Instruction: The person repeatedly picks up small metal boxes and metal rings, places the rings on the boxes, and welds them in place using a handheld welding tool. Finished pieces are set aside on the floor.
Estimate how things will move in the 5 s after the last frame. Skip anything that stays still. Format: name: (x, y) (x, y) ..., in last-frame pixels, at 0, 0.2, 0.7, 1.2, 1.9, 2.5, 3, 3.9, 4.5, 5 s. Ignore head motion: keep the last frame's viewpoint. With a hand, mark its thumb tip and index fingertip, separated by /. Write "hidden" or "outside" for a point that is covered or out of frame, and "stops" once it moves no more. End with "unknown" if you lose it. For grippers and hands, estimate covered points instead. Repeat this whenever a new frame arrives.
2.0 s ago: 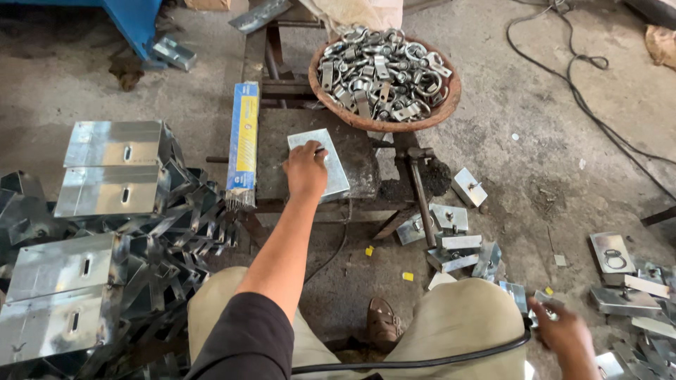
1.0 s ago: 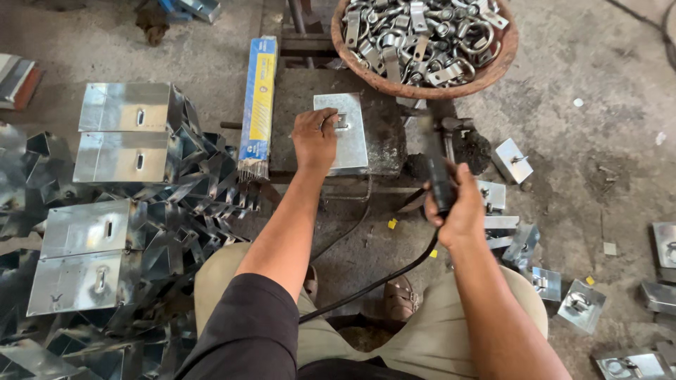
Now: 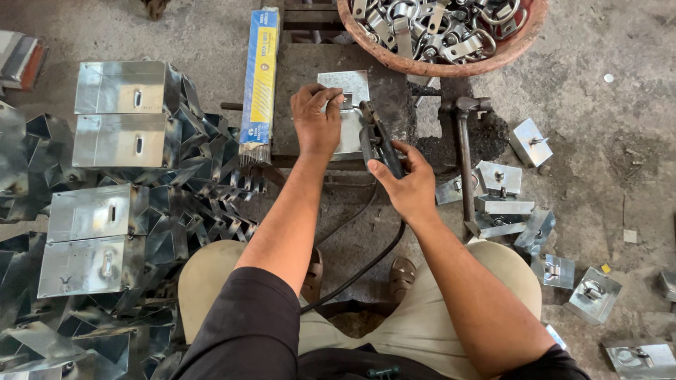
black welding electrode holder: (379, 144) (378, 143) (377, 147) (379, 151) (425, 120) (451, 143) (467, 150) (379, 171) (382, 169) (378, 173)
metal box with ring: (345, 112) (345, 111) (344, 113) (342, 112) (339, 112) (332, 104) (358, 114) (342, 136) stops
left hand: (341, 97)/(340, 93) (339, 97)/(340, 95) (338, 98)/(338, 95) (331, 100)/(330, 96) (321, 102)/(298, 90) (319, 131)/(303, 119) (309, 145)/(349, 141) (295, 172)/(297, 106) (300, 173)/(300, 106) (301, 171)/(297, 104)
right hand: (370, 163)/(392, 145) (370, 163)/(391, 144) (368, 166)/(388, 146) (366, 166)/(385, 143) (426, 145)/(433, 123) (443, 161)/(454, 141) (468, 164)/(472, 150) (366, 196)/(391, 171) stops

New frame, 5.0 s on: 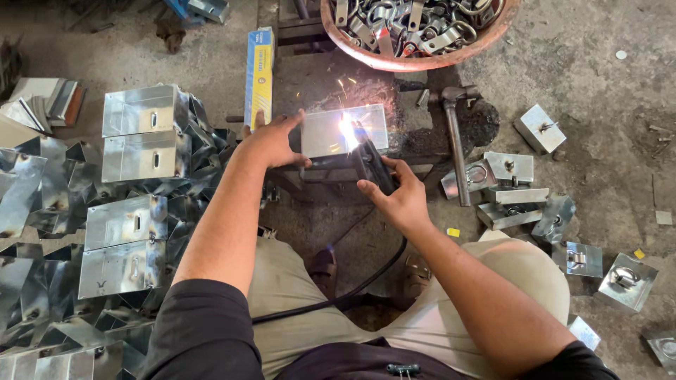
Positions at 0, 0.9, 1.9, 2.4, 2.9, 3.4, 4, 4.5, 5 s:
black welding electrode holder: (370, 161) (367, 162) (387, 227) (445, 175) (448, 170) (452, 182) (421, 200) (420, 206) (431, 197)
metal box with ring: (343, 132) (341, 133) (323, 127) stops
welding rod: hidden hidden hidden hidden hidden (237, 201) (294, 200) (353, 200) (370, 190)
left hand: (308, 170)/(301, 111) (308, 170)/(300, 111) (263, 163)/(260, 164) (268, 176)/(262, 178) (264, 160)/(262, 162) (240, 254)/(229, 254) (280, 203)/(281, 195) (339, 209)/(343, 202) (340, 203)/(348, 192)
right hand: (360, 184)/(385, 161) (359, 184)/(382, 160) (396, 240)/(392, 199) (428, 202)/(448, 173) (431, 199)/(447, 174) (439, 194)/(444, 176) (406, 211)/(424, 188) (408, 218)/(423, 194) (415, 212)/(432, 190)

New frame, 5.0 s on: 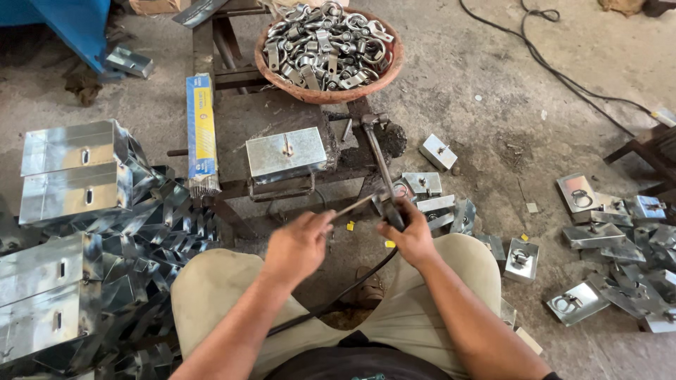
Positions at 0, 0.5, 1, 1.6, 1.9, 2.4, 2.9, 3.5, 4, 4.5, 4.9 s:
black welding electrode holder: (392, 211) (395, 231) (443, 241) (345, 249) (342, 256) (336, 254) (352, 241) (364, 246) (330, 262) stops
metal box with ring: (286, 154) (286, 154) (313, 158) (291, 147) (291, 147) (291, 147) (298, 149) (290, 151) stops
welding rod: (343, 212) (338, 160) (387, 156) (317, 187) (313, 192) (307, 189) (321, 180) (332, 189) (309, 206) stops
left hand: (324, 227)/(330, 215) (280, 156)/(270, 155) (303, 186)/(275, 130) (236, 143)/(194, 122) (216, 140)/(180, 125) (268, 161)/(234, 129) (296, 182)/(260, 130) (241, 152)/(193, 133) (221, 155)/(174, 146) (213, 154)/(165, 147) (213, 153)/(167, 147)
right hand: (383, 226)/(390, 206) (404, 236)/(394, 213) (419, 257)/(451, 215) (343, 273)/(345, 225) (344, 274)/(342, 227) (338, 270)/(334, 222) (339, 267)/(350, 214) (351, 273)/(362, 225) (345, 278)/(328, 242) stops

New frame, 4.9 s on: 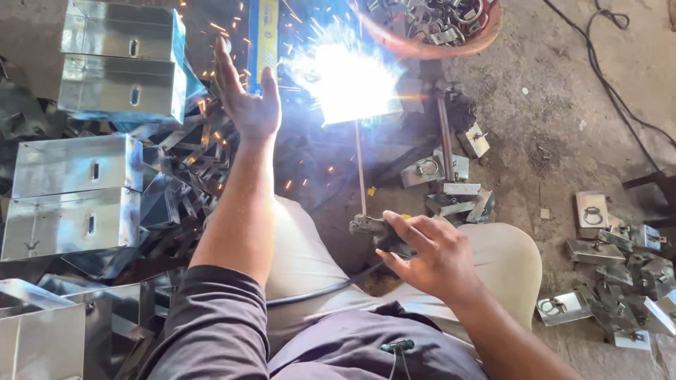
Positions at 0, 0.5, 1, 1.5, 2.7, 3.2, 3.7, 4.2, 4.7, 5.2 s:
black welding electrode holder: (382, 234) (376, 232) (374, 229) (414, 227) (504, 289) (512, 293) stops
metal box with ring: (360, 98) (360, 98) (360, 98) (360, 98) (383, 145) outside outside hidden hidden hidden
slotted metal box: (118, 87) (118, 87) (118, 87) (118, 87) hidden hidden hidden (63, 13) outside (340, 121)
welding rod: (360, 167) (359, 167) (359, 165) (393, 162) hidden (456, 212) stops
left hand: (267, 68)/(220, 42) (265, 69)/(218, 38) (264, 68)/(217, 40) (266, 68)/(206, 48) (344, 145)/(372, 115) (517, 202)/(538, 157) (296, 102)/(276, 66) (80, 29)/outside (74, 15)/(70, 22) (313, 161)/(314, 155)
right hand: (384, 253)/(387, 215) (382, 253)/(385, 213) (381, 253)/(384, 211) (404, 237)/(446, 199) (480, 290)/(471, 295) (498, 302)/(491, 304) (561, 217)/(557, 217) (434, 147)/(432, 146) (415, 142)/(413, 139) (400, 156)/(399, 154)

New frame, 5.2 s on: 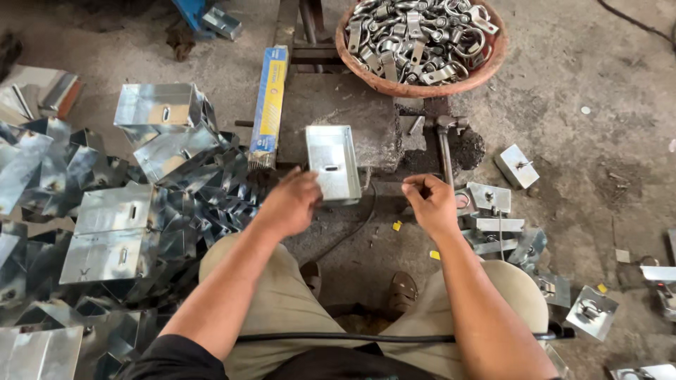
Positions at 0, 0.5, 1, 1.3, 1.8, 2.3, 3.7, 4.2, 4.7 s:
slotted metal box: (333, 164) (358, 160) stops
left hand: (318, 200)/(319, 195) (377, 130)/(372, 109) (440, 36)/outside (431, 38)/outside (421, 35)/(422, 10) (415, 29)/(424, 24) (463, 103)/(462, 83) (455, 78)/(447, 72) (445, 22)/outside
right hand: (405, 185)/(405, 184) (371, 207)/(375, 193) (372, 211)/(373, 197) (371, 216)/(370, 203) (374, 206)/(369, 200) (375, 206)/(369, 203) (377, 207)/(371, 200) (381, 196)/(377, 189) (378, 196)/(374, 189)

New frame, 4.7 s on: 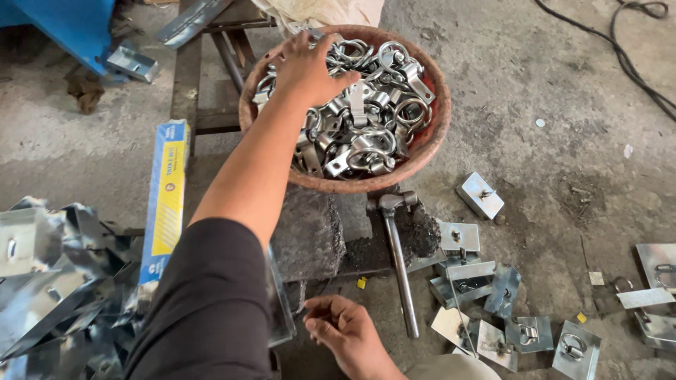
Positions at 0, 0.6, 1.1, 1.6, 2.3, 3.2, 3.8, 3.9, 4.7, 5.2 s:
metal ring with bracket: hidden hidden hidden hidden hidden hidden (282, 147) (273, 131) (291, 257) (286, 241)
metal hammer: (399, 259) (399, 259) (399, 259) (399, 259) (399, 259) (399, 259) (399, 259) (399, 259) (399, 259) (411, 226)
left hand: (361, 81)/(336, 37) (325, 81)/(337, 35) (330, 76)/(336, 49) (313, 76)/(326, 60) (308, 144)/(333, 131) (313, 175)/(330, 134) (289, 179)/(272, 149) (292, 154)/(264, 129) (278, 237)/(282, 240) (279, 221)/(279, 215)
right hand: (312, 323)/(307, 308) (320, 304)/(316, 296) (325, 301)/(320, 296) (328, 299)/(321, 295) (325, 307)/(320, 299) (328, 307)/(323, 297) (325, 307)/(320, 297) (324, 307)/(320, 296) (370, 281)/(383, 258) (423, 264)/(436, 244)

